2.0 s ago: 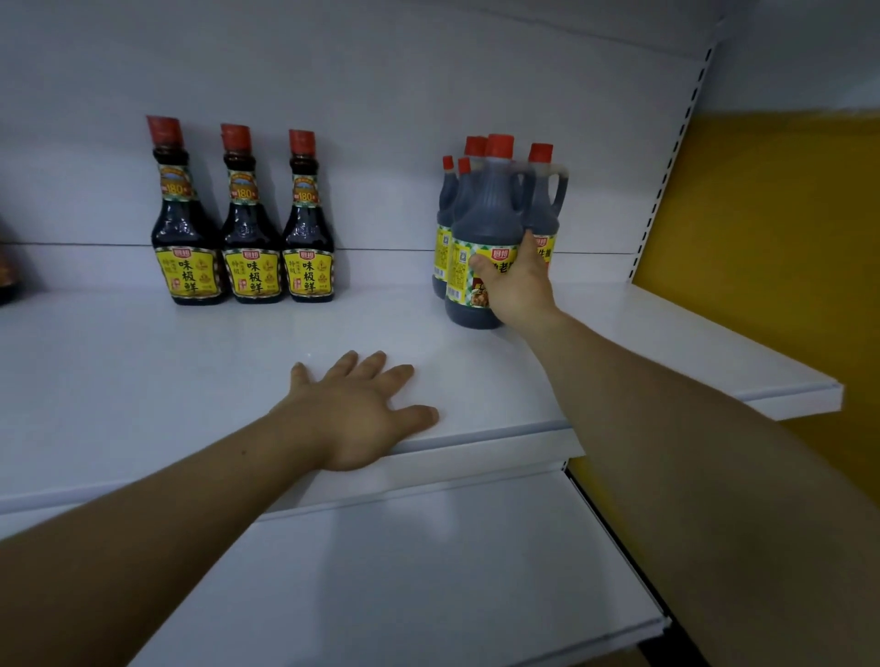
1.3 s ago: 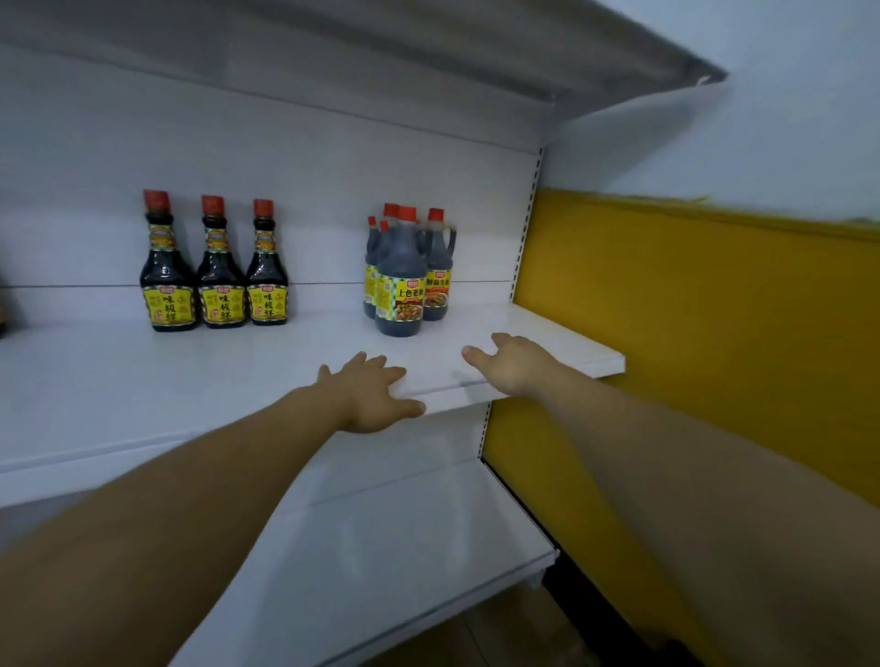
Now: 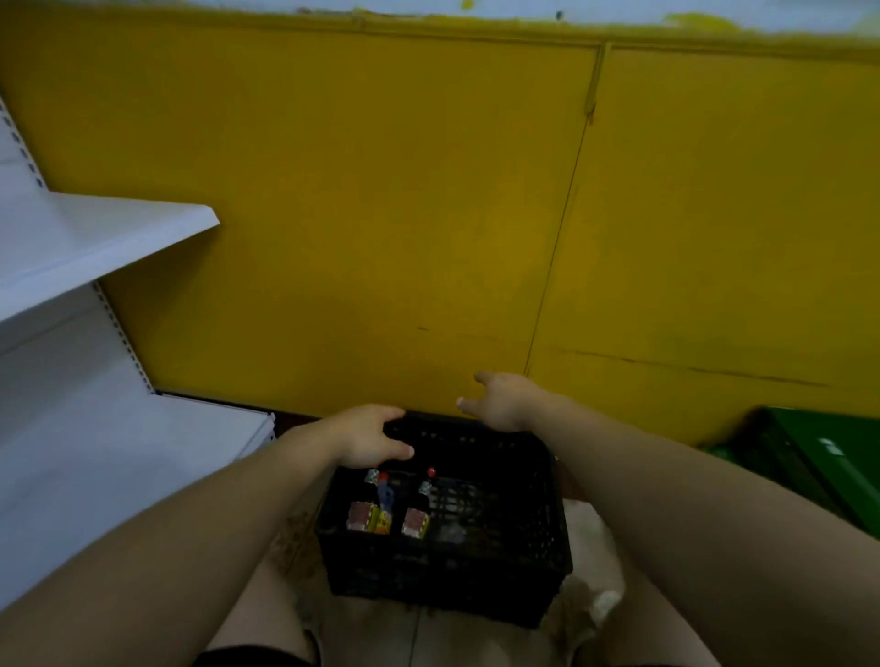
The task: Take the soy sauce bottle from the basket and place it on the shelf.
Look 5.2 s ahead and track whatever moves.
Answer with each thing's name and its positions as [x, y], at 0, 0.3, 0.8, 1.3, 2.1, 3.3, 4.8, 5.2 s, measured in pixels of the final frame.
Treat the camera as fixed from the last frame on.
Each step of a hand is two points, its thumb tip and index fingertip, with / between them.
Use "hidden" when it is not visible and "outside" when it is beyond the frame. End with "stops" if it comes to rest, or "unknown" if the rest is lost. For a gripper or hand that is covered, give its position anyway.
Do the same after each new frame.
red-capped glass soy sauce bottle: [419, 506] [419, 506] [419, 506] [421, 501] [431, 455] [233, 178] hidden hidden
left hand: [418, 448]/[403, 406] [420, 483]/[406, 452] [423, 507]/[409, 492] [425, 519]/[408, 502] [430, 486]/[420, 455] [242, 282]/[190, 198] unknown
right hand: [453, 397]/[480, 368] [470, 437]/[489, 418] [444, 473]/[455, 483] [420, 478]/[426, 493] [435, 425]/[433, 434] [215, 68]/[226, 69] unknown

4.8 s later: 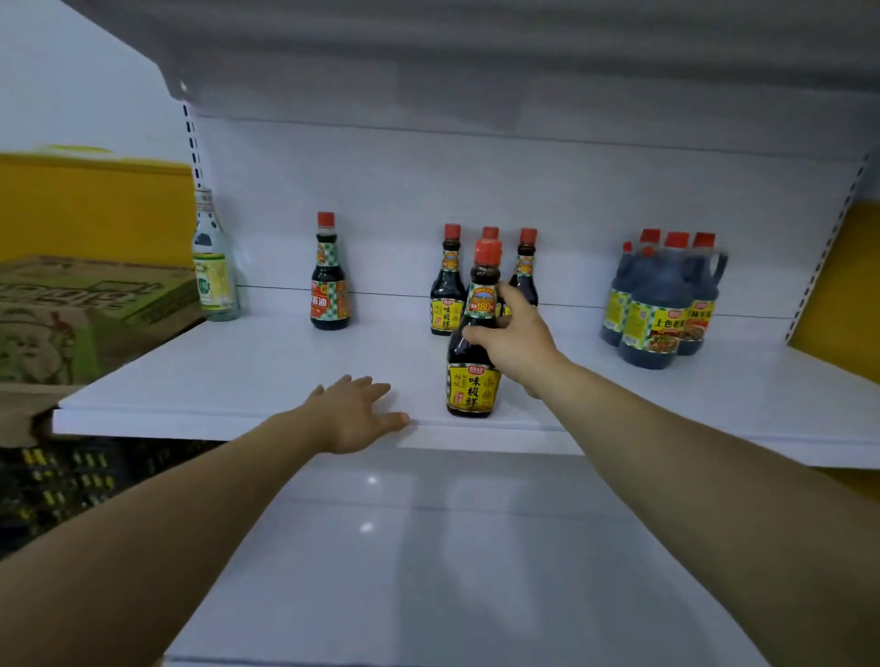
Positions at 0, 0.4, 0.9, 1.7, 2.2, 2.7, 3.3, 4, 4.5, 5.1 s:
red-capped glass soy sauce bottle: [477, 341] [456, 313] [451, 295] stops
left hand: [409, 412]/[386, 379] [421, 387]/[405, 365] [420, 388]/[406, 364] [440, 389]/[419, 359] [682, 521]/[651, 432] outside unknown
right hand: [462, 331]/[475, 287] [447, 308]/[465, 290] [446, 292]/[460, 279] [485, 323]/[502, 301] [744, 414]/[765, 371] outside unknown

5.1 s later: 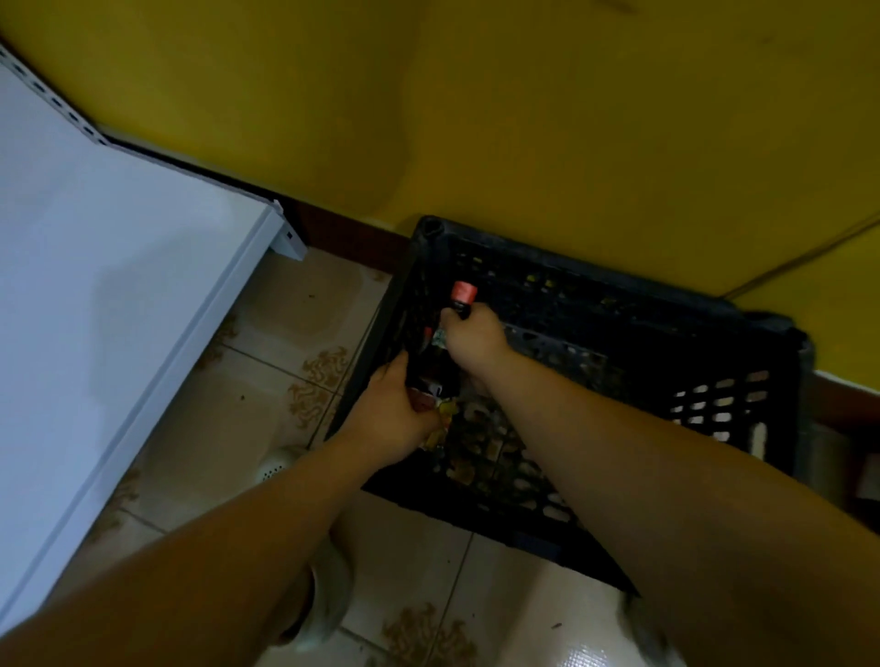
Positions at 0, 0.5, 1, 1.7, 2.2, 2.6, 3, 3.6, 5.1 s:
left hand: [443, 414]/[417, 354] [498, 521]/[366, 243] unknown
right hand: [444, 311]/[447, 318] outside/[523, 31] unknown

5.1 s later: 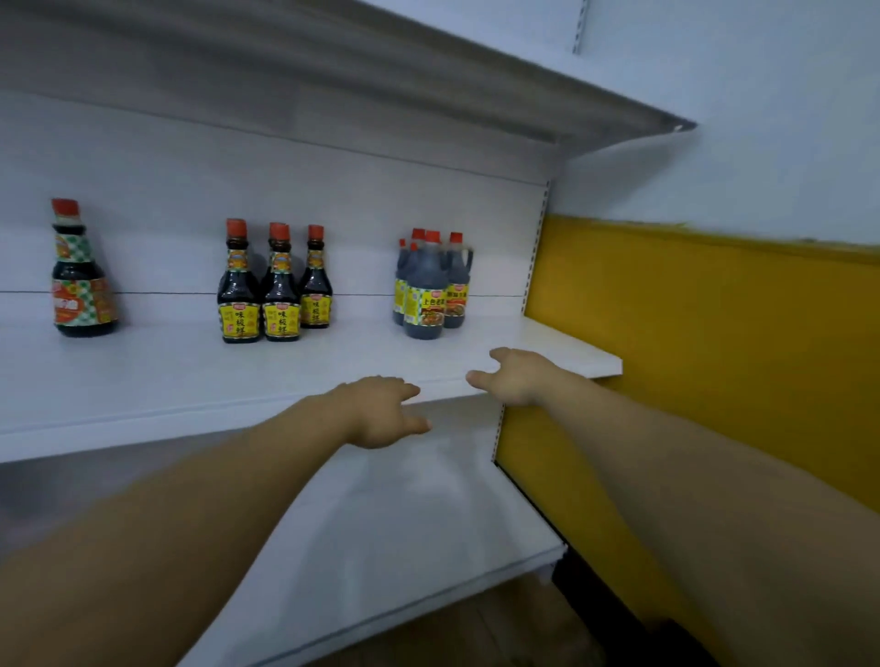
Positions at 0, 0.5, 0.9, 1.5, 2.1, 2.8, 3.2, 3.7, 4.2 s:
light soy sauce jug with handle: hidden outside outside outside outside outside outside [742, 622] [623, 388]
left hand: [432, 420]/[418, 383] [632, 545]/[614, 486] outside/[694, 599] outside outside outside outside [736, 657]/[711, 597] [611, 452]/[600, 385]
right hand: [463, 370]/[493, 346] [674, 491]/[720, 459] [783, 618]/[848, 599] outside outside outside outside [731, 593]/[802, 577] [613, 366]/[670, 328]

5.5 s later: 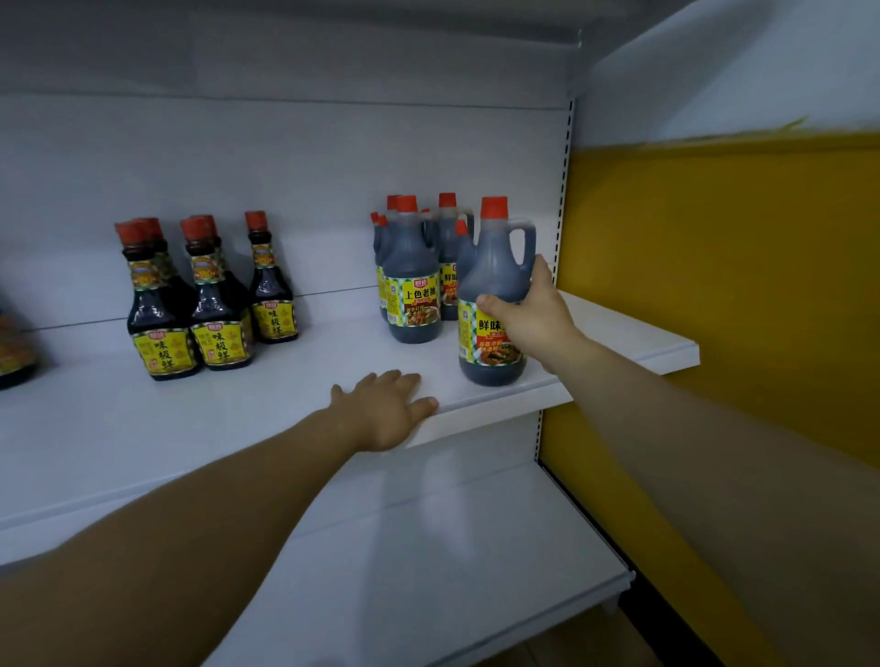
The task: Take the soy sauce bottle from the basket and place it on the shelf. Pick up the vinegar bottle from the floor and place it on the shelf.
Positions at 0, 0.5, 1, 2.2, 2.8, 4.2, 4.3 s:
light soy sauce jug with handle: [492, 297] [478, 277] [469, 266] [463, 268] [463, 268] hidden hidden
left hand: [435, 395]/[416, 376] [445, 400]/[428, 368] [444, 400]/[428, 368] [364, 367]/[342, 320] outside unknown
right hand: [477, 296]/[519, 258] [467, 279]/[512, 243] [459, 271]/[499, 240] [424, 319]/[443, 283] [134, 473]/[220, 383] unknown

